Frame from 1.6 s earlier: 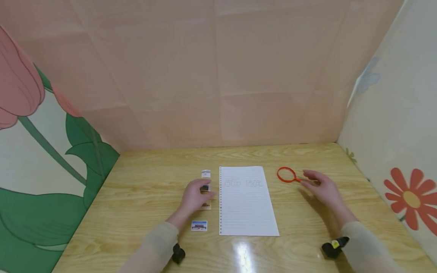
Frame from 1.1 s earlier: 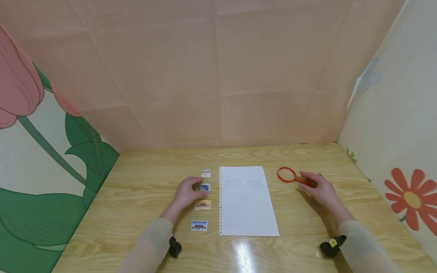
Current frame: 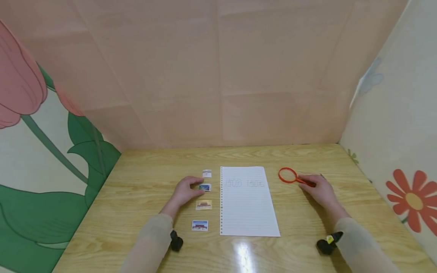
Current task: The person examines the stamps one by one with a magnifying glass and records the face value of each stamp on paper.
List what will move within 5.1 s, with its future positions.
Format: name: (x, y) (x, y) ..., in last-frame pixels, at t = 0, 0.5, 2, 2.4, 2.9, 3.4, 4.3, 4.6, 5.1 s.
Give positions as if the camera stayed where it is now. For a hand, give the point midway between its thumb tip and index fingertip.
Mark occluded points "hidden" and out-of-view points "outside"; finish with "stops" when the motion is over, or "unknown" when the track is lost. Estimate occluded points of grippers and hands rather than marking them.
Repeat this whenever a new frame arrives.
red magnifying glass: (296, 179) (296, 180) (219, 186) (215, 187) (214, 187) (215, 187) (235, 185) (259, 183) (289, 175)
right hand: (308, 180) (309, 182) (232, 187) (228, 188) (227, 188) (227, 188) (247, 187) (272, 185) (301, 178)

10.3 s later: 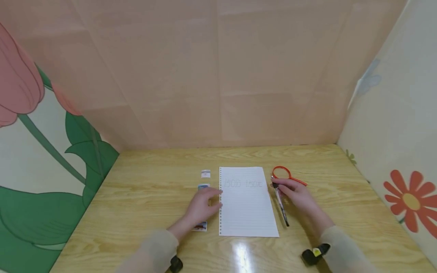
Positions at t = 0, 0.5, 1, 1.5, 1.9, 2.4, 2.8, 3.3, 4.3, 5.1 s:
black pen: (280, 202) (273, 183) (253, 184) (246, 185) (245, 186) (244, 186) (243, 187) (243, 189) (247, 186) (245, 191)
left hand: (229, 198) (240, 214) (234, 215) stops
right hand: (283, 183) (263, 181) (244, 187) (240, 190) (239, 191) (239, 191) (239, 193) (239, 197) (242, 192) (242, 197)

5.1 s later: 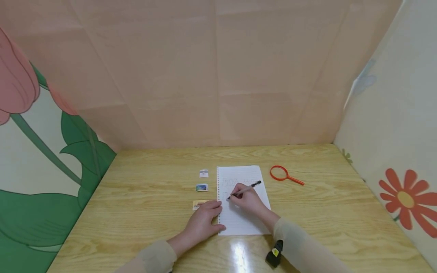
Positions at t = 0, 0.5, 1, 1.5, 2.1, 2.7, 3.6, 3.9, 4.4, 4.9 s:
black pen: (244, 190) (250, 188) (248, 186) (251, 190) (248, 185) (255, 185) (256, 185) (252, 187) (256, 187) (253, 190)
right hand: (241, 197) (245, 195) (244, 192) (247, 196) (245, 190) (250, 191) (251, 191) (249, 193) (251, 193) (250, 196)

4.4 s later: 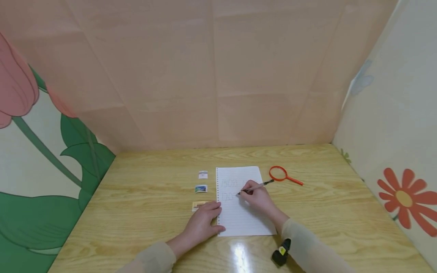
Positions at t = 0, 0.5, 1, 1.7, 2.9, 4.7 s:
black pen: (255, 187) (252, 191) (254, 188) (259, 191) (280, 191) (310, 196)
right hand: (250, 193) (249, 197) (250, 195) (255, 197) (269, 192) (309, 181)

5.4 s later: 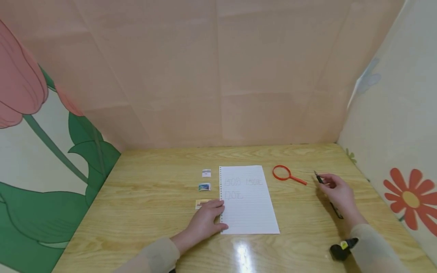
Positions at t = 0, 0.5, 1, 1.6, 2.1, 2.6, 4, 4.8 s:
left hand: (234, 217) (234, 217) (235, 216) (233, 212) (230, 207) (218, 187) (211, 173) (212, 173)
right hand: (327, 180) (330, 182) (330, 184) (334, 180) (316, 178) (303, 176) (302, 178) (297, 179)

